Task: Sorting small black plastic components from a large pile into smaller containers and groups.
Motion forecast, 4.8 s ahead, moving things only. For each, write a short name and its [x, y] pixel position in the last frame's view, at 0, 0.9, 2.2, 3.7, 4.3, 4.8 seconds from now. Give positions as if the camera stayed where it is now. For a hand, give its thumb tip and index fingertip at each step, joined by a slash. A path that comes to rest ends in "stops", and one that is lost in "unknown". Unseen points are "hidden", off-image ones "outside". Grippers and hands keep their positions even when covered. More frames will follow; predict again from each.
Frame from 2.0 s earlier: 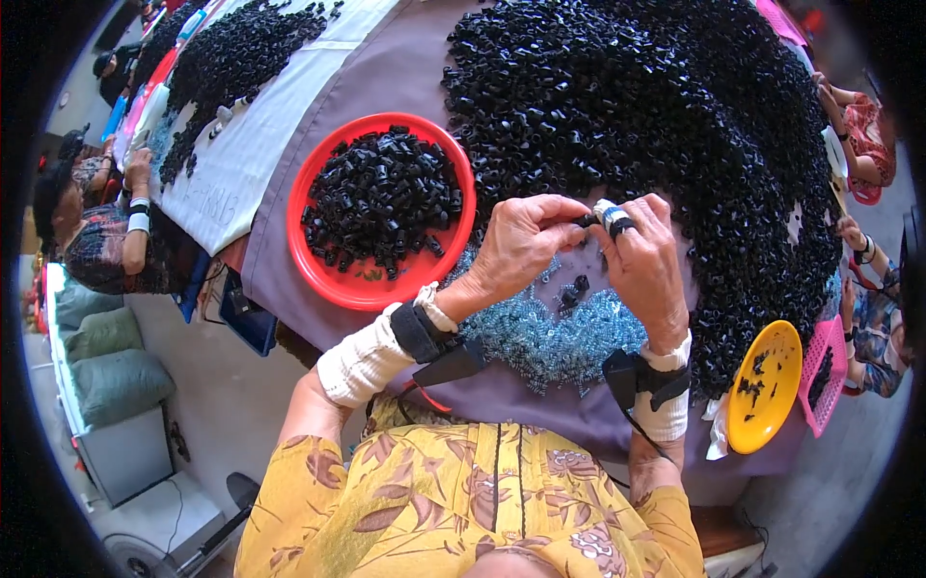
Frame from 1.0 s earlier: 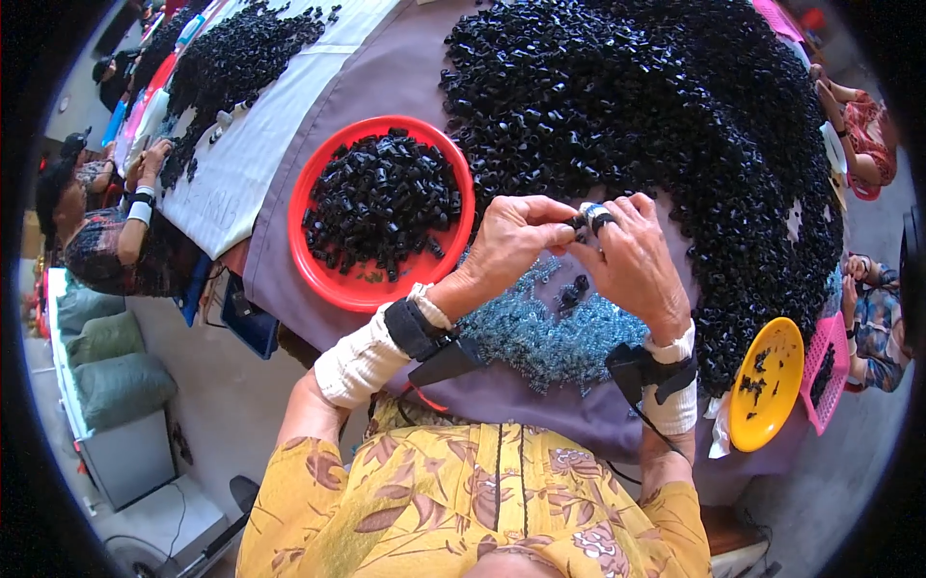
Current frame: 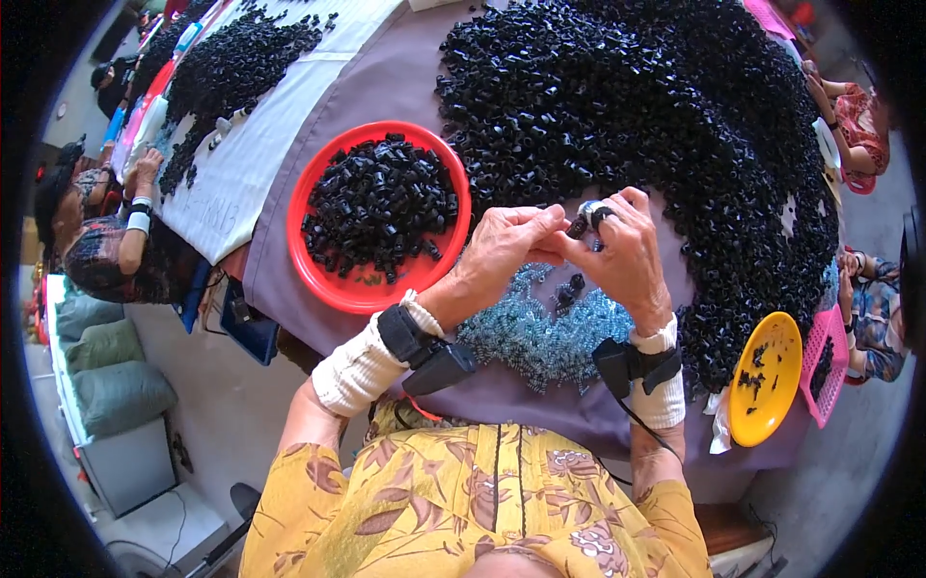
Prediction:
left hand: [556, 214]/[569, 233] [545, 246]/[557, 260] [499, 212]/[512, 222] [554, 234]/[562, 218] [549, 235]/[563, 217] [557, 234]/[570, 216]
right hand: [565, 235]/[589, 232] [540, 254]/[564, 250] [597, 225]/[609, 224] [569, 231]/[573, 218] [566, 230]/[573, 216] [572, 224]/[576, 214]

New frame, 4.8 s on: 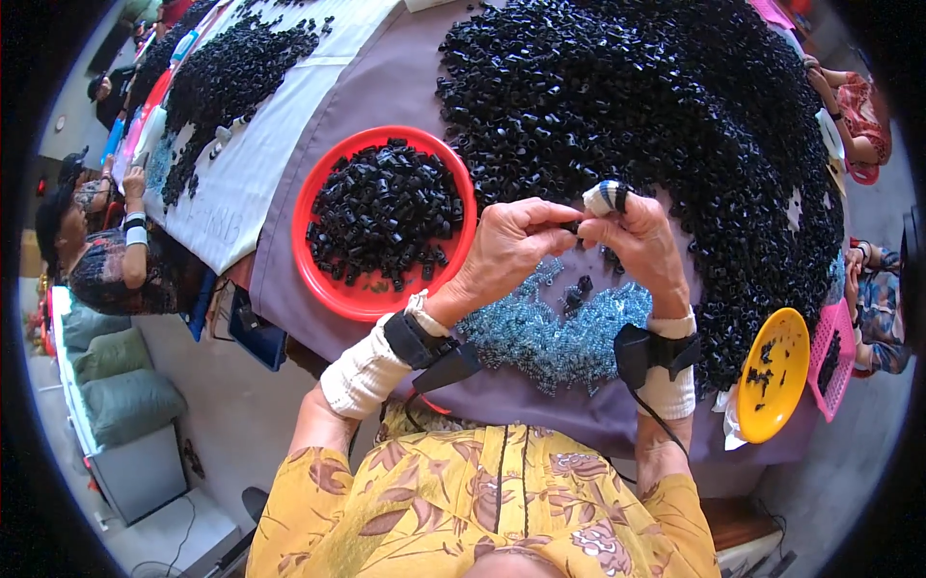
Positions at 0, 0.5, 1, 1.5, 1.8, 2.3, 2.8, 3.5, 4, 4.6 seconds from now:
small black plastic component: [570, 227] [564, 226] [554, 200] [541, 206] [544, 209] [564, 187] [549, 184] [555, 189] [558, 194] [561, 203]
left hand: [564, 237]/[576, 218] [561, 231]/[573, 216] [550, 210]/[556, 194] [538, 213]/[542, 200] [540, 214]/[544, 200] [559, 194]/[570, 182] [551, 194]/[556, 175] [558, 200]/[560, 178] [556, 208]/[561, 186] [551, 214]/[559, 193]
right hand: [579, 227]/[583, 216] [568, 228]/[589, 220] [606, 224]/[611, 217] [595, 245]/[607, 241] [583, 240]/[592, 238] [572, 204]/[577, 186] [573, 199]/[574, 184] [569, 195]/[574, 179] [575, 202]/[581, 188] [576, 214]/[578, 193]

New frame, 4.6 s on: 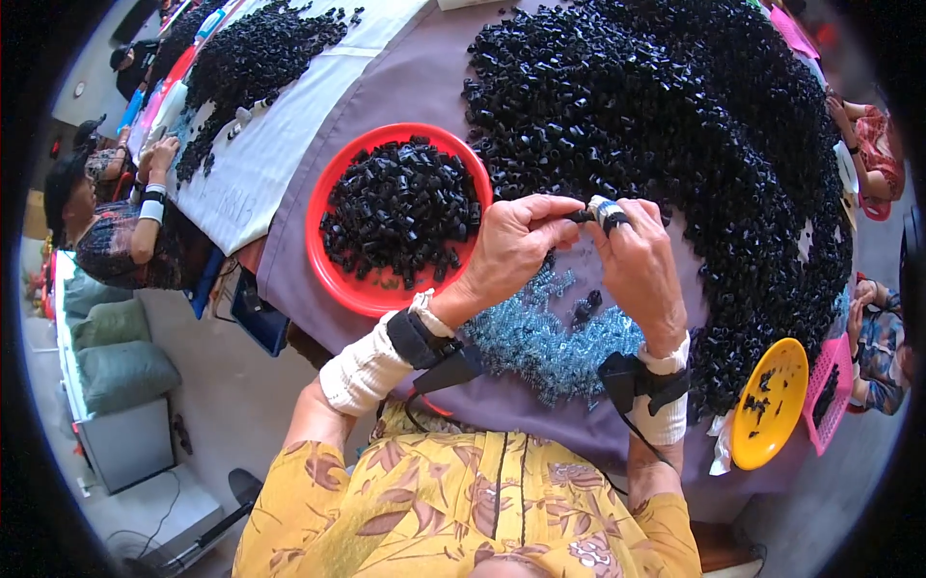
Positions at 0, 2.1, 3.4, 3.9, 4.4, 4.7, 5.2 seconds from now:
small black plastic component: hidden hidden hidden hidden [587, 251] [579, 240] [562, 220]
left hand: [569, 226]/[577, 206] [568, 222]/[581, 235] [490, 210]/[505, 218] [551, 226]/[559, 228] [578, 238]/[581, 236] [570, 220]/[577, 221] [546, 213]/[554, 212]
right hand: [593, 229]/[597, 208] [566, 242]/[594, 234] [626, 283]/[642, 275] [610, 259]/[618, 247] [602, 261]/[612, 250] [593, 264]/[606, 251] [613, 254]/[623, 252]

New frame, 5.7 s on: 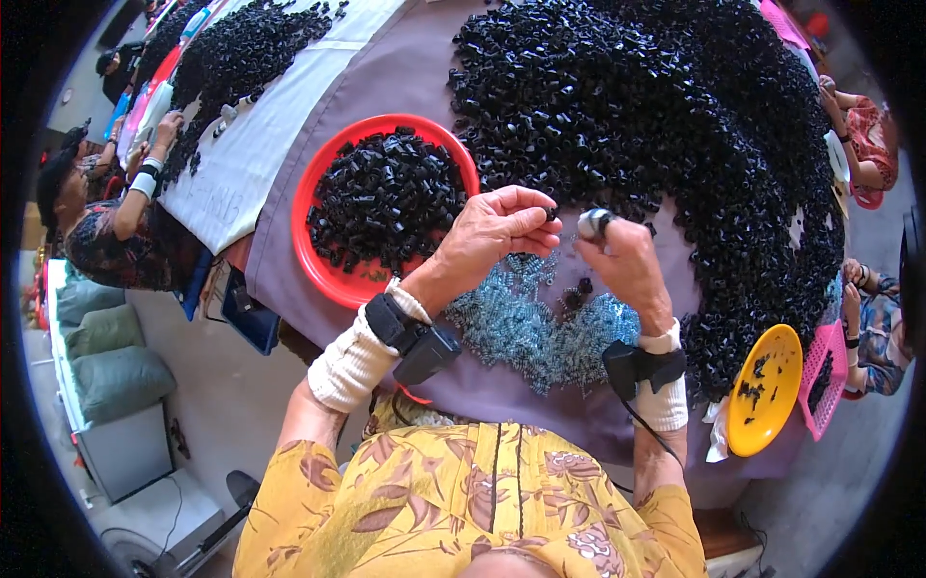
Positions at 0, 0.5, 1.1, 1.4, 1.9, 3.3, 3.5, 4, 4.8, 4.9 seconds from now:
small black plastic component: [551, 214] [563, 223] [591, 193] [563, 169] [552, 185] [575, 193] [581, 194] stops
left hand: [537, 208]/[548, 204] [557, 222]/[566, 214] [589, 194]/[599, 186] [570, 182]/[581, 175] [555, 192]/[562, 182] [575, 203]/[581, 188] [580, 206]/[585, 188] [575, 211]/[585, 190] stops
right hand: [582, 243]/[588, 242] [577, 229]/[585, 224] [593, 195]/[604, 177] [606, 199]/[615, 195] [619, 222]/[626, 223] [597, 213]/[604, 194] [598, 205]/[604, 186] [593, 206]/[599, 191] [597, 207]/[606, 192] [598, 209]/[606, 193]

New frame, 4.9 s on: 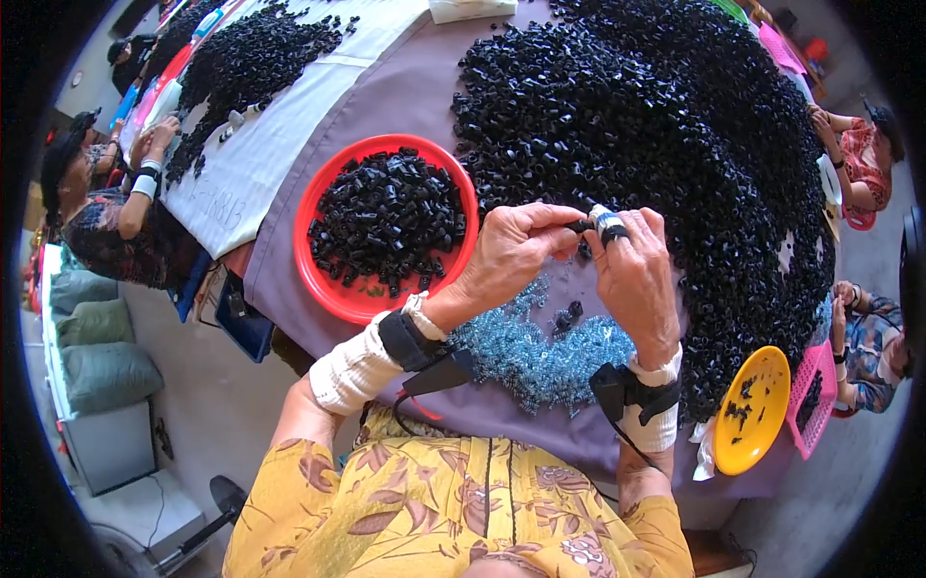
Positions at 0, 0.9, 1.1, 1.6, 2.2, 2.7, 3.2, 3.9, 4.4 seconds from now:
left hand: [572, 238]/[583, 222] [571, 226]/[580, 224] [567, 226]/[577, 248] [553, 209]/[569, 244] [452, 183]/[481, 195] [504, 212]/[515, 221] [562, 239]/[565, 239] [556, 223]/[557, 218] [546, 226]/[555, 214]
right hand: [592, 235]/[600, 220] [566, 241]/[592, 230] [565, 247]/[591, 232] [568, 243]/[591, 246] [593, 234]/[610, 225] [584, 257]/[594, 254] [586, 262]/[596, 259] [585, 248]/[590, 238] [577, 245]/[585, 246]

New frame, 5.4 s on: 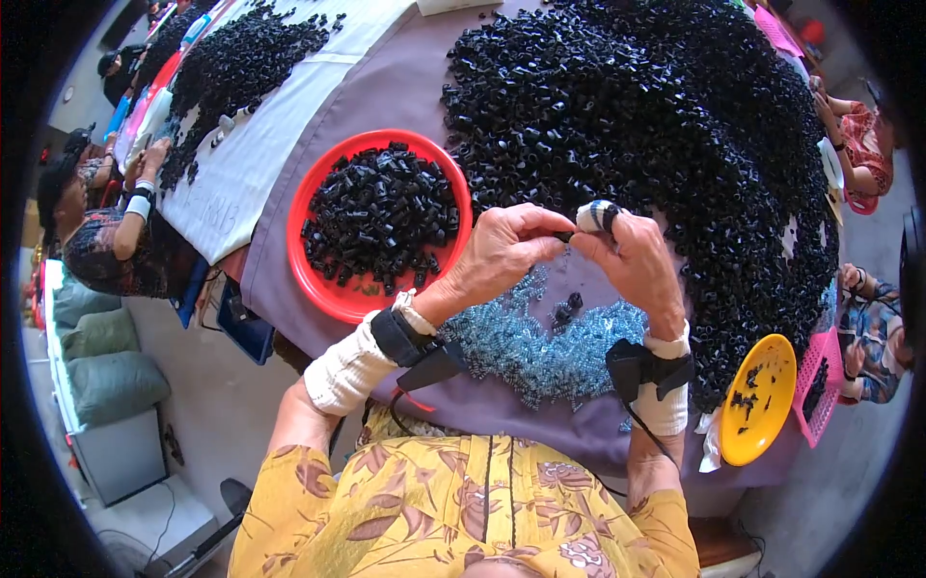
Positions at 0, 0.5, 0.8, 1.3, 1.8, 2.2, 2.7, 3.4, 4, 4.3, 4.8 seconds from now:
small black plastic component: [564, 236] [568, 230] [565, 235] [547, 203] [548, 183] [547, 198] [541, 198] [538, 203] [572, 205] [564, 188] [558, 183]
left hand: [558, 244]/[568, 228] [561, 241]/[573, 227] [560, 242]/[573, 227] [545, 214]/[551, 197] [540, 187]/[548, 173] [539, 206]/[547, 190] [534, 204]/[541, 190] [530, 208]/[537, 195] [562, 209]/[574, 197] [554, 191]/[566, 180] [555, 192]/[562, 175]
right hand: [576, 240]/[593, 234] [577, 231]/[585, 230] [570, 237]/[584, 234] [569, 284]/[586, 264] [594, 273]/[607, 270] [584, 283]/[598, 279] [605, 248]/[615, 249] [603, 233]/[613, 232] [574, 222]/[585, 209] [573, 202]/[580, 191] [569, 202]/[578, 189]

